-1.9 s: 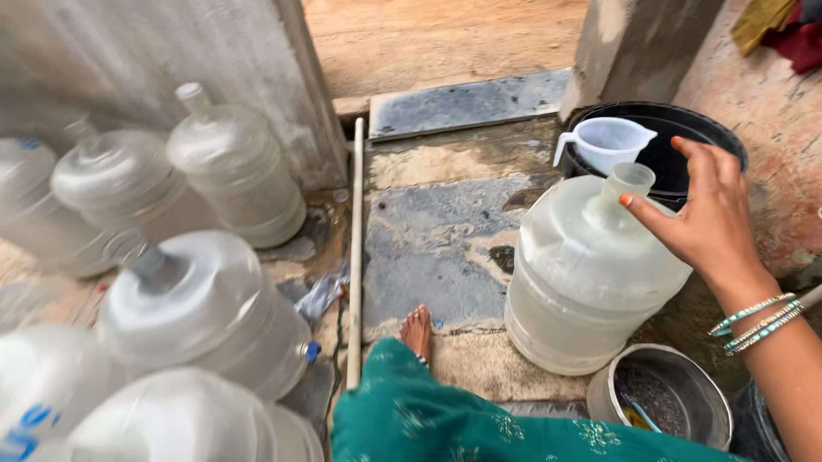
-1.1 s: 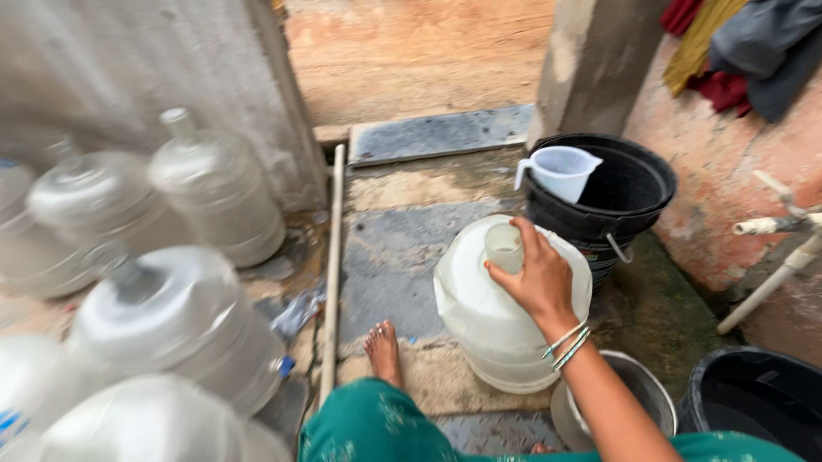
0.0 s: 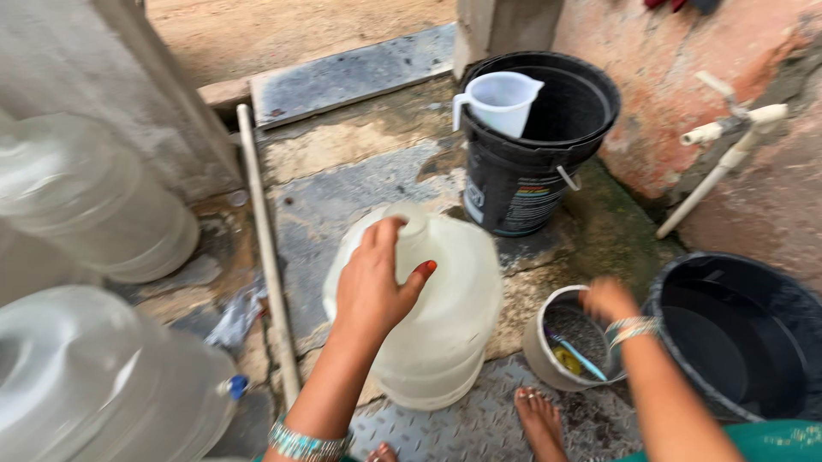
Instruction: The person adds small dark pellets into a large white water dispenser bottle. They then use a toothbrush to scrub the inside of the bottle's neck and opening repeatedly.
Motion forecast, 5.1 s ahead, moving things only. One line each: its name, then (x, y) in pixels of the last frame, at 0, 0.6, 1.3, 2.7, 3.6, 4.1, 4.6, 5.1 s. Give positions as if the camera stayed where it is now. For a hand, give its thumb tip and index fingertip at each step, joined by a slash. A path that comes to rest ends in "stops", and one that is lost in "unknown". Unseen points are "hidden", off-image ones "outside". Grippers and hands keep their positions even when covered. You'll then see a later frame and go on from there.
large white water dispenser bottle: (417, 308) (429, 307) (424, 291) (424, 315) (423, 329) (460, 320) stops
left hand: (435, 268)/(399, 225) (434, 250)/(402, 256) (427, 249)/(396, 253) (436, 247)/(378, 203) (440, 252)/(394, 230) (502, 267)/(429, 217) (562, 441)/(467, 355) (589, 409)/(520, 342)
right hand: (578, 294)/(581, 311) (557, 367)/(548, 343) (549, 326)/(588, 327) (583, 292)/(563, 296) (583, 309)/(569, 302) (584, 312)/(570, 303) (585, 304)/(573, 293) (592, 298)/(583, 286)

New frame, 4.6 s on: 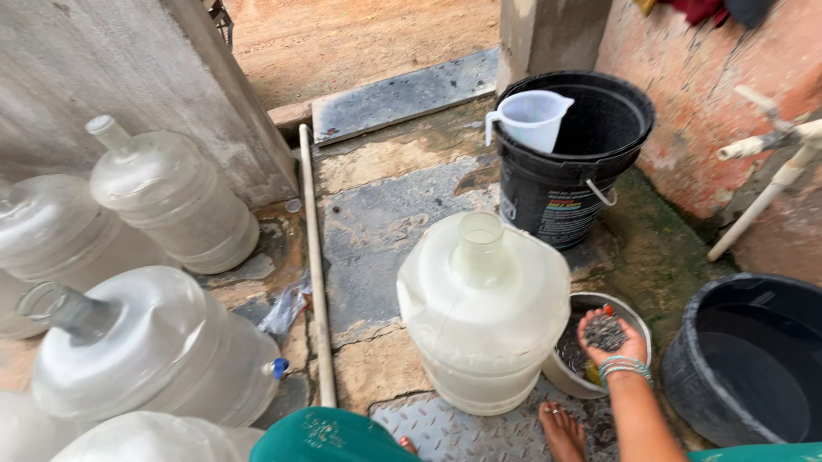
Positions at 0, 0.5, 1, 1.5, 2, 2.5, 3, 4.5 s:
handful of small dark pellets: (605, 334) (606, 325) (636, 288) (559, 197) (525, 197) (532, 196) (618, 238) (523, 203)
left hand: (552, 402)/(474, 325) (595, 396)/(535, 333) (631, 338)/(636, 345) (605, 356)/(604, 342) (412, 234)/(438, 228) (436, 206)/(494, 212) (501, 243)/(500, 237) (446, 201)/(497, 199)
right hand: (619, 318)/(607, 305) (627, 312)/(617, 299) (664, 278)/(661, 263) (582, 185)/(572, 170) (545, 174)/(531, 165) (554, 168)/(537, 162) (643, 220)/(635, 204) (540, 174)/(521, 173)

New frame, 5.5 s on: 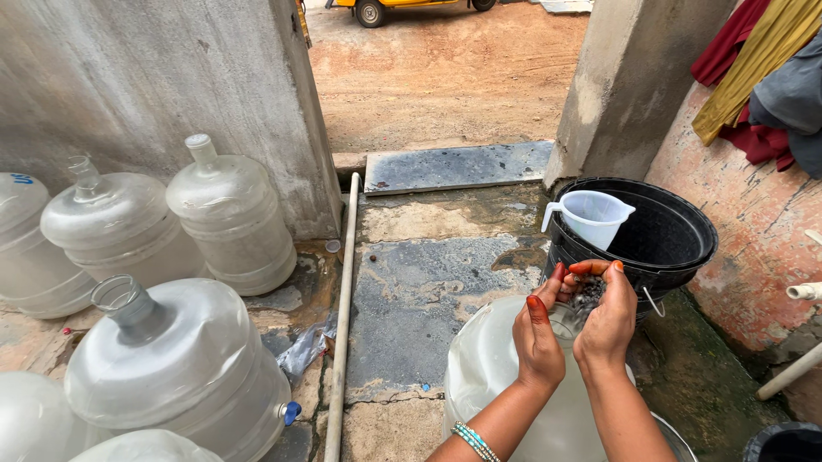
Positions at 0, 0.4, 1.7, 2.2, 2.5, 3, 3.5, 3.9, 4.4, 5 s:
large white water dispenser bottle: (527, 385) (527, 387) (536, 383) (540, 378) (545, 389) (537, 407) (541, 412) (540, 408) stops
handful of small dark pellets: hidden hidden hidden hidden outside (648, 454) outside (658, 417) (601, 307) hidden
left hand: (529, 297)/(559, 268) (524, 294)/(560, 278) (539, 306)/(559, 295) (540, 305)/(560, 298) (544, 309)/(564, 303) (538, 310)/(559, 304) (540, 308)/(558, 303) (532, 300)/(559, 303) (524, 298)/(563, 304) (531, 301)/(556, 300)
right hand: (620, 267)/(580, 271) (607, 277)/(571, 287) (568, 444)/(582, 427) (565, 441)/(574, 438) (612, 428)/(598, 427) (655, 428)/(641, 420) (636, 430)/(636, 426) (680, 403)/(661, 390) (627, 287)/(616, 279) (588, 266)/(559, 270)

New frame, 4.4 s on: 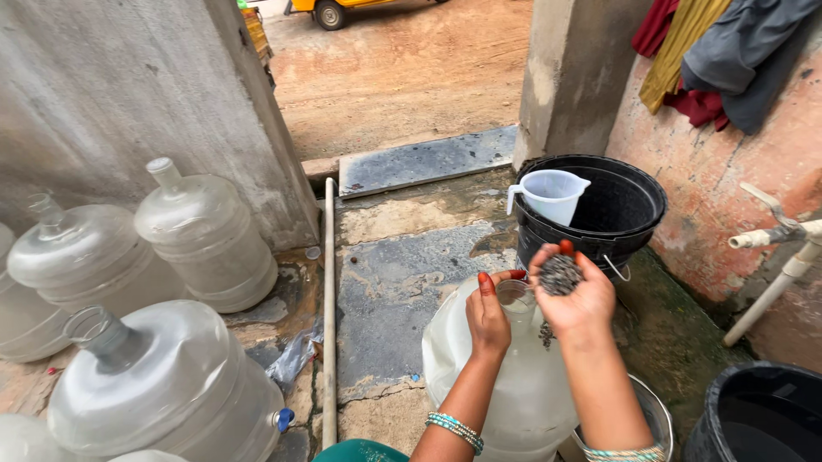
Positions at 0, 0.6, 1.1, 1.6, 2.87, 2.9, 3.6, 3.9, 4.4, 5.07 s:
large white water dispenser bottle: (507, 372) (505, 370) (510, 372) (514, 380) (499, 361) (499, 359) (512, 382) (506, 381) (506, 371) (490, 337)
purple and teal toothbrush: (617, 392) (617, 392) (617, 392) (617, 392) (617, 392) (617, 392) (597, 391) (639, 271) (503, 312) (504, 275)
left hand: (480, 274)/(520, 276) (487, 276)/(515, 272) (493, 278)/(524, 281) (492, 280)/(520, 283) (473, 275)/(498, 275) (471, 275)/(496, 275) (487, 282)/(518, 284) (480, 292)/(503, 277) (465, 307)/(501, 300) (517, 335)/(512, 295)
right hand: (581, 252)/(569, 246) (534, 237)/(509, 244) (650, 329)/(632, 334) (547, 317)/(536, 303) (598, 417)/(616, 407) (598, 421)/(619, 409) (582, 377)/(588, 379) (660, 253)/(668, 233) (507, 278)/(505, 256) (512, 282)/(500, 270)

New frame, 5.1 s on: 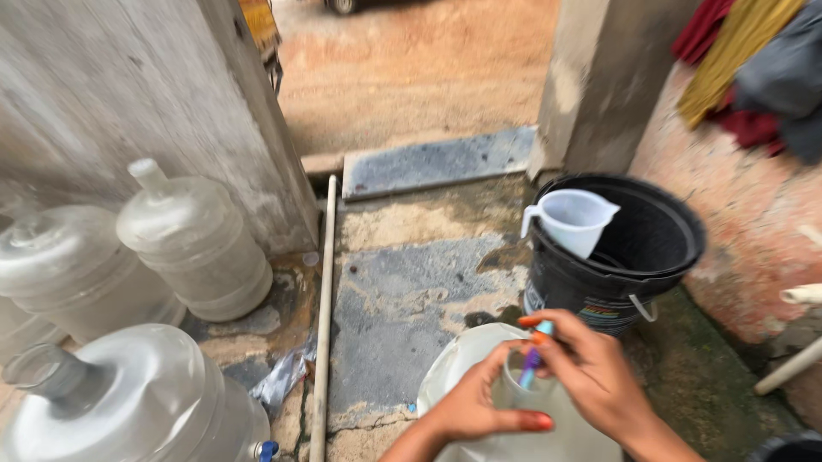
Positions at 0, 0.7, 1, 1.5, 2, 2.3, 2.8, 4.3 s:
large white water dispenser bottle: (507, 404) (486, 383) (475, 414) (474, 415) (475, 405) (472, 416) (472, 421) (481, 429)
purple and teal toothbrush: (534, 355) (533, 364) (484, 351) (476, 358) (475, 349) (514, 312) (506, 327) (533, 337)
left hand: (540, 411)/(539, 353) (505, 416)/(502, 356) (492, 399)/(502, 338) (489, 390)/(497, 334) (473, 365)/(496, 329) (472, 368)/(490, 330) stops
right hand: (541, 340)/(528, 321) (568, 351)/(555, 342) (489, 332)/(486, 320) (488, 304)/(482, 306) (493, 308)/(485, 310) (549, 266)/(538, 267) (541, 290)/(533, 290) (586, 287)/(564, 295)

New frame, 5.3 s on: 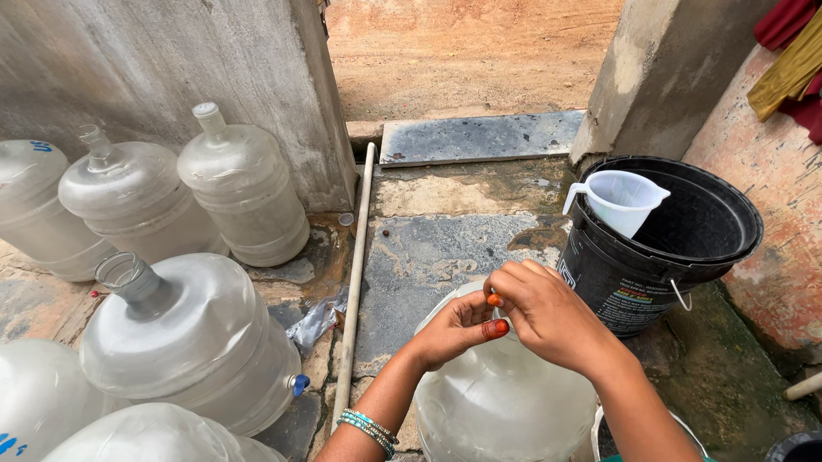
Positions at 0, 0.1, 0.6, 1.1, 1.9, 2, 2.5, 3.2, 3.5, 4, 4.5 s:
purple and teal toothbrush: hidden hidden (522, 290) (522, 317) (536, 295) (563, 291) (546, 291) (506, 311) (515, 322) (566, 296) (567, 297)
left hand: (503, 328)/(511, 311) (505, 330)/(514, 304) (502, 326)/(512, 293) (504, 337)/(512, 293) (504, 344)/(510, 293) (503, 344)/(509, 294) (502, 343)/(506, 294) (503, 357)/(496, 292) (502, 363)/(512, 303) stops
right hand: (508, 306)/(505, 298) (507, 295)/(510, 295) (546, 254)/(540, 270) (523, 262)/(522, 285) (552, 252)/(540, 266) (602, 242)/(575, 261) (574, 239)/(556, 261) (513, 263)/(508, 280) (513, 266)/(514, 286) (610, 242)/(588, 254) (622, 239)/(595, 260)

